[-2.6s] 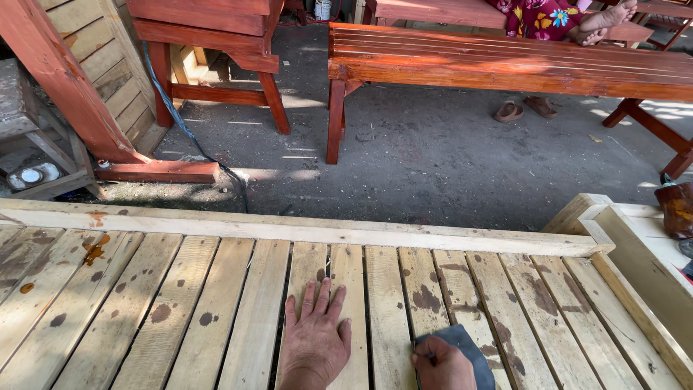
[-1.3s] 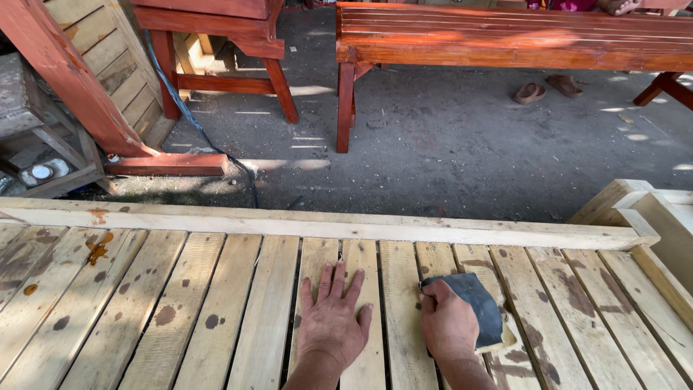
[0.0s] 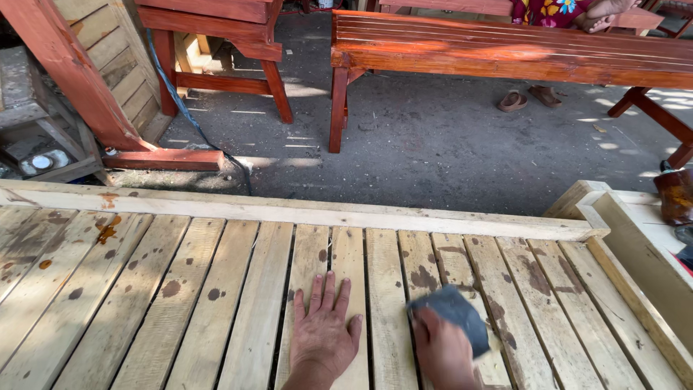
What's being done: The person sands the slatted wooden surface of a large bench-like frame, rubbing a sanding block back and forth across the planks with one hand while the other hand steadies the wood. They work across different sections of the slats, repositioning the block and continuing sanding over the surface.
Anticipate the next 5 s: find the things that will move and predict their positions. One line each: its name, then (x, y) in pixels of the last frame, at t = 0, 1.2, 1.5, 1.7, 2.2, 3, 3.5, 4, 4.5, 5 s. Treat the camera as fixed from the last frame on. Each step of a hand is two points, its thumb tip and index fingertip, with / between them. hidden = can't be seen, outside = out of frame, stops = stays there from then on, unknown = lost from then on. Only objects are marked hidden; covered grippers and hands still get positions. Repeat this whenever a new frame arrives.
dark gray sandpaper sheet: (450, 321) (453, 348) (439, 278) (447, 321) (441, 268) (463, 331) (474, 325) (462, 292) (451, 284) (444, 270)
left hand: (359, 314)/(343, 281) (354, 314)/(339, 281) (360, 310)/(345, 271) (363, 305)/(349, 269) stops
right hand: (417, 322)/(420, 318) (411, 355)/(412, 332) (408, 300)/(409, 279) (410, 338)/(411, 309) (406, 278)/(414, 259) (425, 343)/(426, 315) (432, 334)/(440, 308) (427, 307)/(433, 285) (421, 303)/(422, 281) (416, 286)/(418, 269)

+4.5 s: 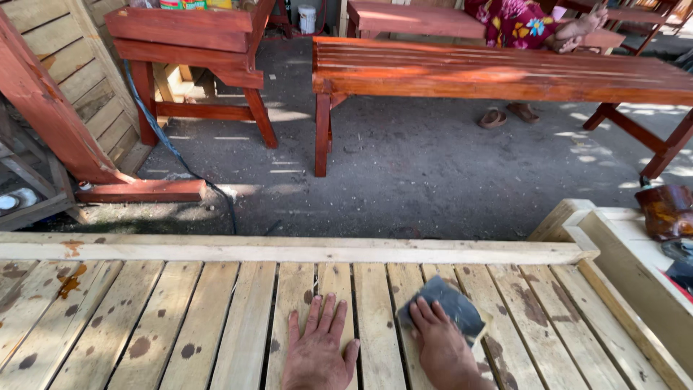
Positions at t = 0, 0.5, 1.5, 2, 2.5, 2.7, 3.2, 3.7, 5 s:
dark gray sandpaper sheet: (445, 310) (438, 296) (466, 356) outside outside outside (447, 348) (446, 362) (456, 387)
left hand: (354, 340)/(338, 303) (357, 339)/(340, 302) (357, 336)/(340, 299) (351, 344)/(336, 306) (356, 375)/(340, 333) (357, 376)/(340, 332) (361, 377)/(343, 331) (362, 367)/(347, 325) (360, 367)/(345, 324)
right hand: (416, 332)/(415, 308) (409, 315)/(410, 295) (435, 373)/(430, 345) outside outside outside (407, 343)/(415, 351) (410, 356)/(418, 358) (412, 379)/(417, 372)

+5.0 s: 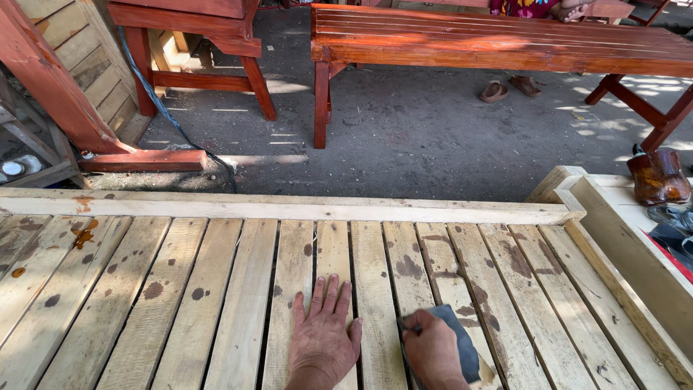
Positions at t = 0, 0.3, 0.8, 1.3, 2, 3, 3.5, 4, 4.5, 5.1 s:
dark gray sandpaper sheet: (446, 340) (438, 316) (438, 310) (445, 338) (426, 260) (445, 347) (458, 378) (464, 329) (459, 343) (447, 327)
right hand: (406, 334)/(410, 328) (400, 310)/(406, 306) (397, 298)/(403, 298) (405, 338)/(415, 338) (390, 252)/(396, 250) (401, 345)/(408, 343) (424, 381)/(428, 376) (425, 325)/(426, 322) (423, 340)/(423, 338) (413, 338)/(411, 334)

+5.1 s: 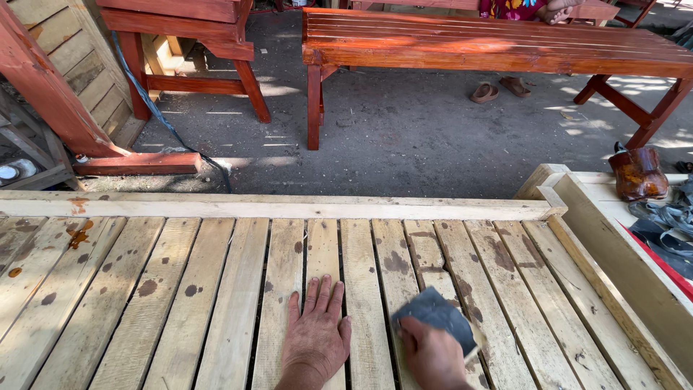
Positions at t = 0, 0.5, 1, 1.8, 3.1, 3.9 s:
dark gray sandpaper sheet: (437, 322) (440, 331) (450, 323) (455, 335) outside (470, 368)
left hand: (348, 317)/(336, 285) (349, 317)/(337, 285) (348, 318)/(337, 286) (346, 315)/(335, 284) (341, 323)/(334, 288) (362, 349)/(338, 305)
right hand: (405, 333)/(403, 330) (410, 342)/(408, 339) (417, 338)/(419, 328) (423, 353)/(423, 344) outside (433, 383)/(432, 380)

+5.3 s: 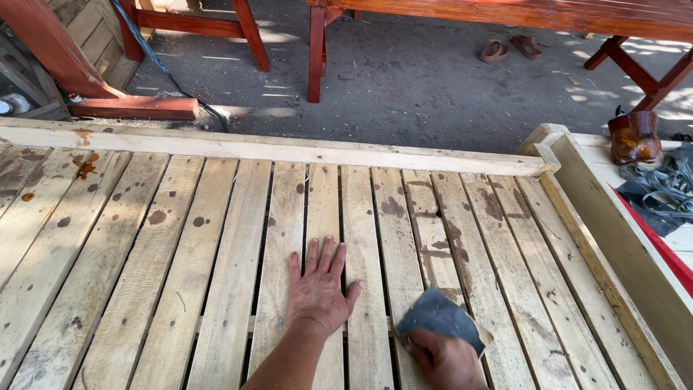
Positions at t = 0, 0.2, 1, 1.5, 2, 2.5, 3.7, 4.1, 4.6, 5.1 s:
dark gray sandpaper sheet: (441, 323) (432, 288) (436, 327) (432, 313) (411, 269) (408, 269) (396, 300) (405, 286) (393, 238) (395, 242)
left hand: (361, 280)/(341, 244) (361, 280)/(340, 245) (364, 281)/(343, 247) (357, 270)/(344, 239) (355, 270)/(344, 242) (351, 271)/(346, 243) (330, 261)/(329, 234) (333, 259)/(331, 232) (332, 243)/(331, 218) (336, 243)/(335, 218)
right hand: (412, 349)/(410, 340) (401, 309)/(402, 308) (399, 342)/(397, 331) (395, 323)/(396, 308) (379, 283)/(382, 283) (375, 281)/(377, 281) (348, 322)/(345, 294) (364, 296)/(368, 265) (352, 243)/(358, 218) (355, 244)/(360, 220)

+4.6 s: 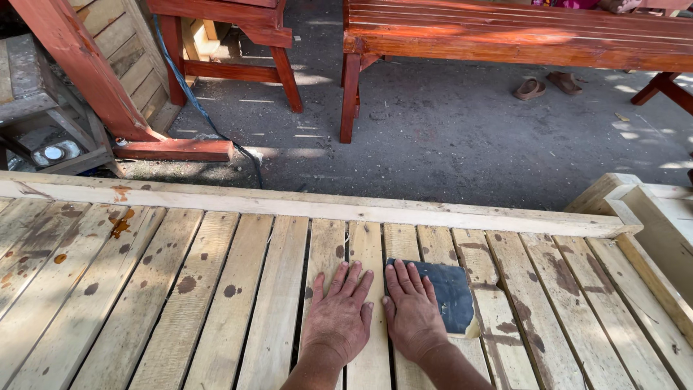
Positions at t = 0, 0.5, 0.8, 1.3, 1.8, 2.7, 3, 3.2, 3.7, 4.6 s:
dark gray sandpaper sheet: (434, 297) (436, 300) (431, 277) (426, 258) (431, 268) (469, 327) (467, 275) (482, 318) (485, 293) (483, 311)
left hand: (369, 304)/(366, 273) (373, 304)/(370, 273) (374, 304)/(371, 273) (372, 299)/(370, 267) (374, 293)/(371, 264) (380, 292)/(372, 258) stops
right hand: (388, 301)/(394, 271) (391, 301)/(396, 273) (387, 274)/(392, 248) (385, 256)/(389, 233) (391, 266)/(395, 243) (421, 325)/(425, 292) (425, 268)/(430, 243) (436, 311)/(437, 281) (443, 283)/(448, 259) (437, 300)/(443, 273)

